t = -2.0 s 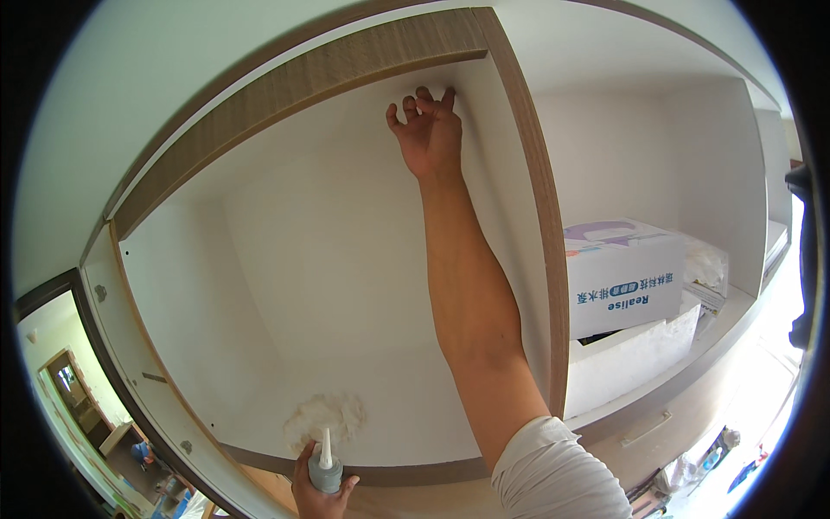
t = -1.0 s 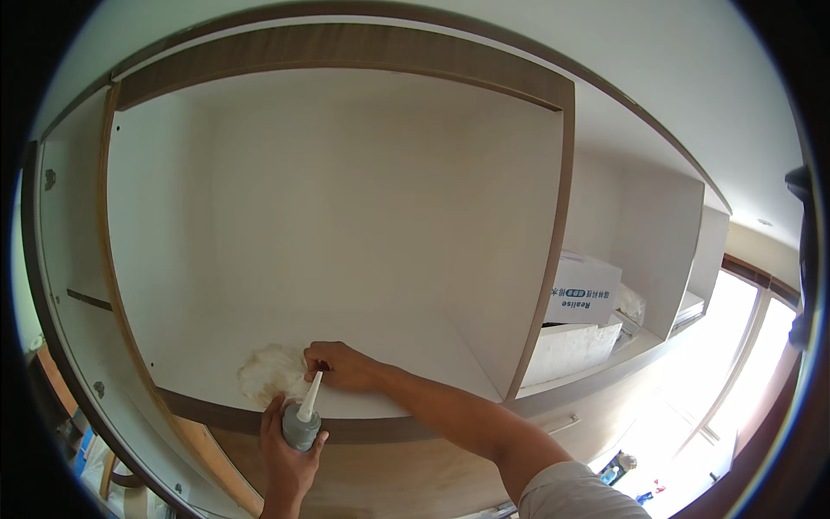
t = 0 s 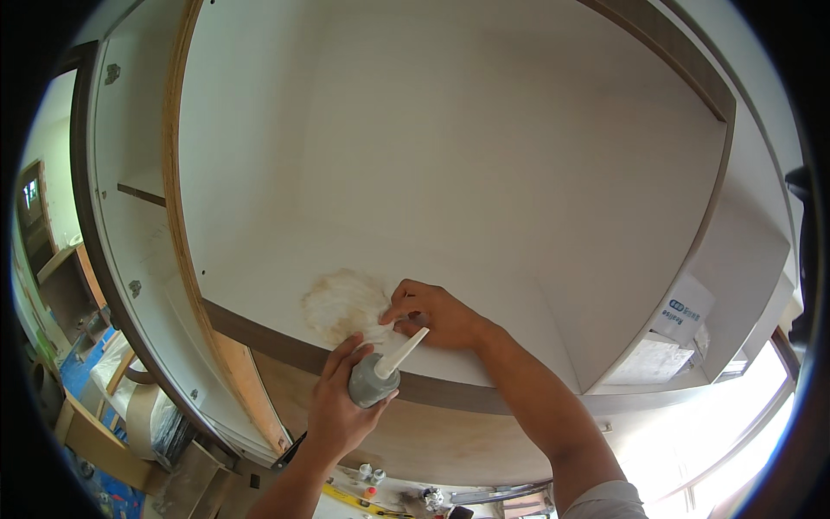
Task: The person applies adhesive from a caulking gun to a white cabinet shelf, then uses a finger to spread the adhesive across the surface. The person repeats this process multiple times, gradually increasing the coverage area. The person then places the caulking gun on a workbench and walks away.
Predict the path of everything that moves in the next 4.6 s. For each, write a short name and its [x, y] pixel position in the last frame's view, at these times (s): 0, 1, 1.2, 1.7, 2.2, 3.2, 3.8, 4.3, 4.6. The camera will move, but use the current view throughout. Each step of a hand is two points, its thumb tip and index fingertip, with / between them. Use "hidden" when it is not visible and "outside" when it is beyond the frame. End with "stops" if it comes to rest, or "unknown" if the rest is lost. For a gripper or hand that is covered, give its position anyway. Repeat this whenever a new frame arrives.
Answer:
caulking gun with adhesive cartridge: [371, 384] [305, 424] [274, 455] [294, 506] outside outside stops
stained white cloth rag: [348, 306] [362, 302] [363, 300] [422, 285] [525, 460] outside outside outside [433, 503]
left hand: [392, 393]/[370, 350] [329, 418]/[299, 379] [259, 439]/[243, 428] [286, 494]/[276, 492] outside outside outside outside outside/[308, 518]
right hand: [397, 329]/[388, 317] [420, 314]/[409, 283] [405, 300]/[401, 274] [422, 285]/[429, 264] [564, 431]/[546, 403] outside outside outside/[461, 517] [440, 510]/[440, 493]

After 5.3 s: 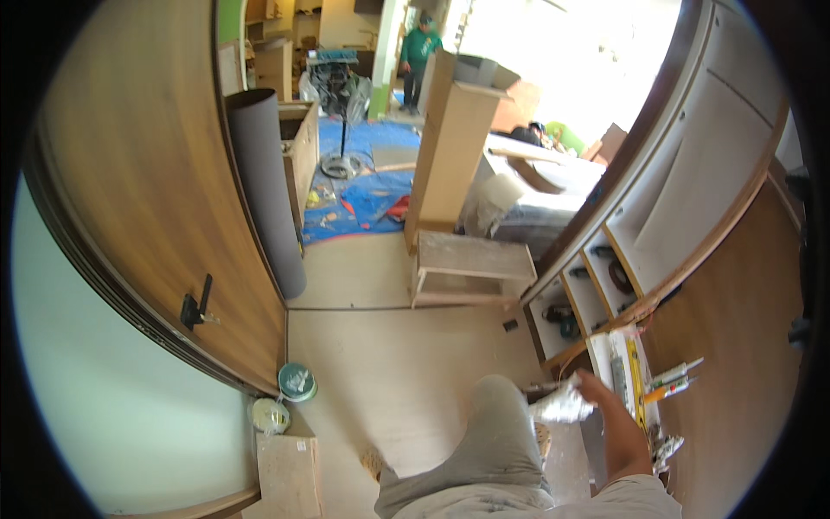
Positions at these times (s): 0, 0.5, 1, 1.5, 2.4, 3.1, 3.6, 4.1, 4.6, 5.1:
stained white cloth rag: [562, 404] [505, 412] [417, 291] [334, 187] [338, 123] [376, 64] [384, 47] [377, 54] [386, 71] [408, 61]
left hand: [318, 514]/[318, 507] [302, 494]/[298, 487] [298, 361]/[297, 355] [352, 187]/[354, 183] [346, 122]/[343, 119] [373, 60]/[381, 61] [380, 42]/[386, 43] [373, 49]/[379, 51] [385, 69]/[390, 69] [408, 59]/[412, 59]
right hand: [577, 388]/[577, 376] [507, 401]/[510, 389] [422, 292]/[421, 284] [350, 180]/[346, 173] [393, 135]/[390, 135] [417, 168]/[418, 171] [435, 149]/[436, 153] [439, 121]/[439, 124] [425, 104]/[426, 108] [419, 109]/[418, 112]

